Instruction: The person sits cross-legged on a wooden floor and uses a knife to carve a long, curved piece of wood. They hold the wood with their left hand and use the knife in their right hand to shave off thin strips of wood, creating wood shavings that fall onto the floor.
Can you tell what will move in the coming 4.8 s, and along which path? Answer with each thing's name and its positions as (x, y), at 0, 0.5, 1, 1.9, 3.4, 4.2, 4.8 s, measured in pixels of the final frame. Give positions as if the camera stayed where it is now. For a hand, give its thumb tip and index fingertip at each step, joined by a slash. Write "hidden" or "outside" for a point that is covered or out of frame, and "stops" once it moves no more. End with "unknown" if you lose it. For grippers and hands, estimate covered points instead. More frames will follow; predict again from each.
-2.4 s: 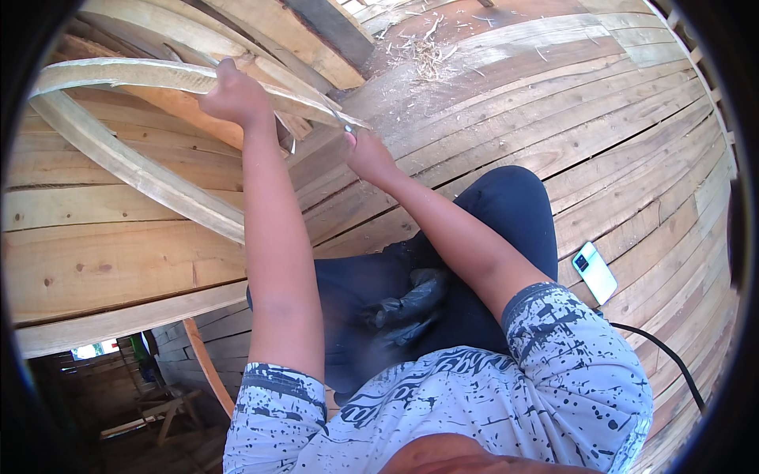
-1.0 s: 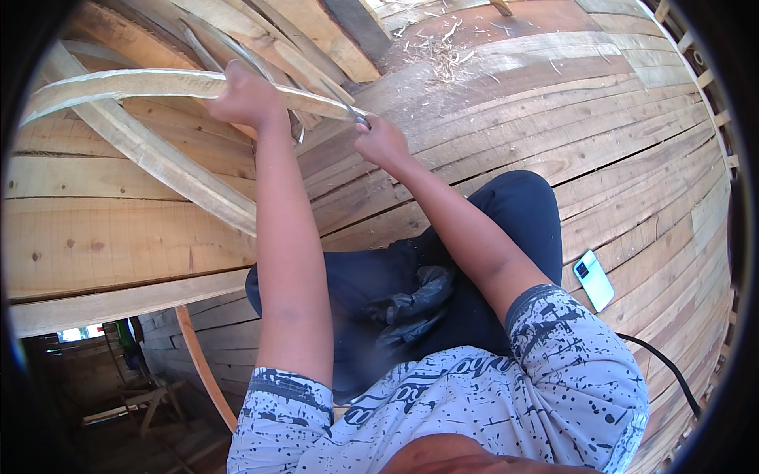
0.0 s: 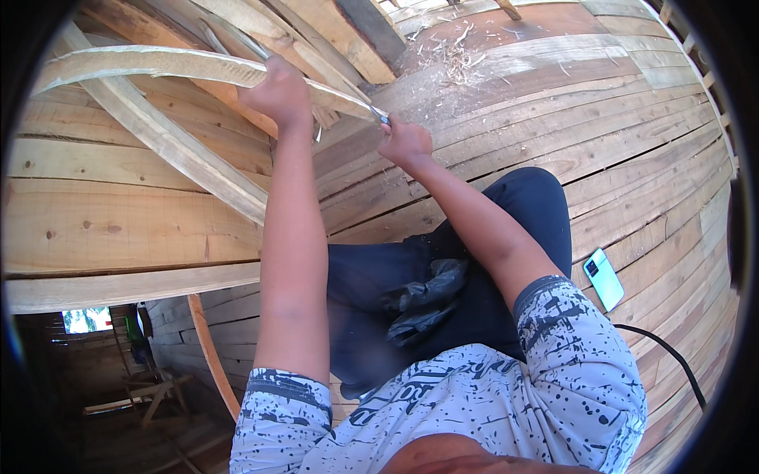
long curved wood piece: (231, 70) (280, 26) (289, 16) (269, 40) (232, 121) (213, 160) (235, 149)
metal carving knife: (378, 115) (401, 76) (389, 105) (389, 109) (391, 116) (359, 131) (357, 130)
left hand: (270, 60)/(263, 62) (319, 26)/(299, 15) (330, 17)/(308, 6) (303, 32)/(280, 23) (262, 101)/(236, 110) (218, 133)/(194, 156) (226, 134)/(220, 133)
right hand: (386, 128)/(392, 125) (404, 86)/(406, 90) (393, 109)/(392, 128) (389, 108)/(392, 128) (389, 133)/(393, 135) (364, 141)/(371, 147) (359, 137)/(365, 147)

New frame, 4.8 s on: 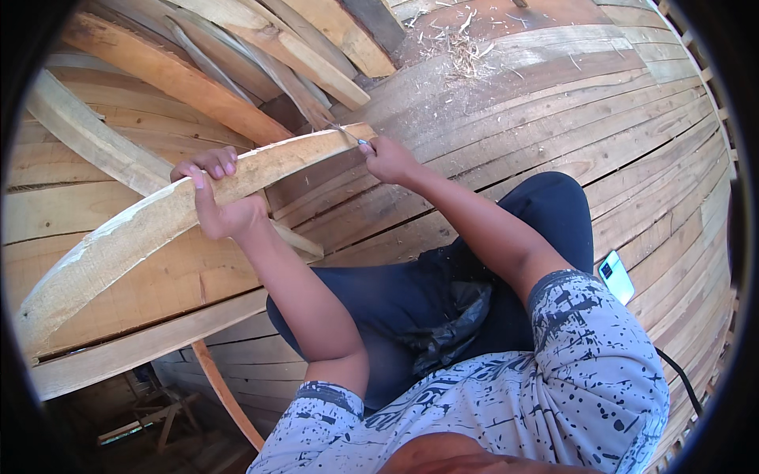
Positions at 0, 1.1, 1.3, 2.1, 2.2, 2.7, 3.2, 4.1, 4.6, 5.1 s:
metal carving knife: (353, 139) (320, 135) (341, 131) (352, 128) (350, 130) (352, 129) (354, 131) (374, 134) (348, 130) (355, 122)
left hand: (200, 174)/(193, 173) (227, 192)/(204, 176) stops
right hand: (357, 147)/(364, 157) (348, 144)/(361, 152) (350, 143)/(365, 150) (360, 135)/(368, 144) (361, 136)/(370, 146) (362, 137)/(372, 150) (363, 138)/(374, 149) (375, 134)/(384, 147) (359, 142)/(369, 151) (372, 132)/(380, 135)

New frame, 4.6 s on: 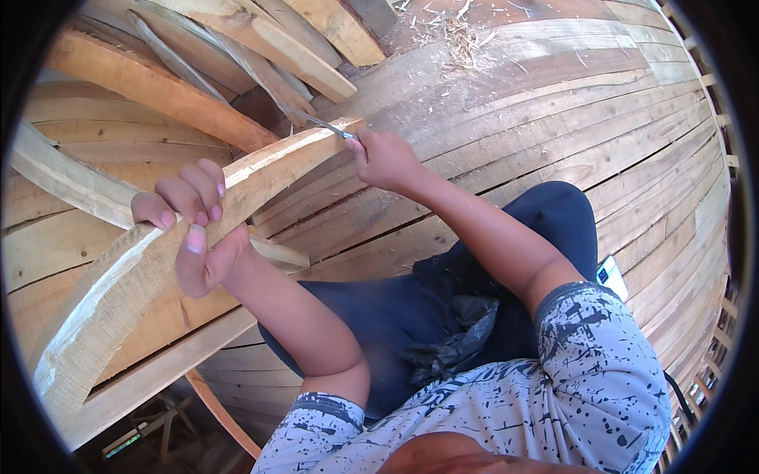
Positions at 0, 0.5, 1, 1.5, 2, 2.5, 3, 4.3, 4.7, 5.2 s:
long curved wood piece: (192, 229) (190, 232) (194, 237) (193, 243) (199, 244) (184, 220) (180, 202) (181, 208) (181, 221) (179, 219)
metal carving knife: (334, 129) (343, 119) (340, 117) (332, 122) (345, 120) (359, 119) (354, 125) (333, 124) stops
left hand: (205, 235)/(160, 220) (199, 238)/(162, 223) (216, 240)/(168, 226) (206, 245)/(173, 230) (218, 251)/(183, 234) (182, 233)/(142, 191) (156, 184)/(144, 191) (180, 194)/(153, 195) (183, 203)/(154, 201) (195, 195)/(162, 194)
right hand: (348, 143)/(359, 153) (362, 131)/(371, 134) (358, 127)/(363, 144) (356, 129)/(362, 150) (364, 126)/(373, 147) (365, 129)/(372, 142) (357, 138)/(366, 151) (348, 134)/(358, 149) (346, 140)/(358, 151) (355, 138)/(365, 140)

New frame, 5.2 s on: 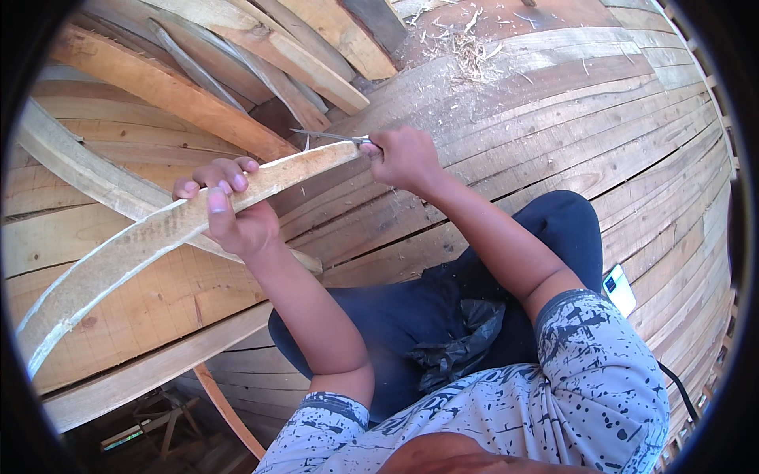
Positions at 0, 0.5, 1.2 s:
metal carving knife: (346, 139) (353, 139) (377, 127)
left hand: (218, 190)/(187, 187) (236, 194)/(204, 187) (207, 169)/(190, 173)
right hand: (368, 147)/(378, 149) (376, 146)/(387, 150) (386, 131)/(393, 144)

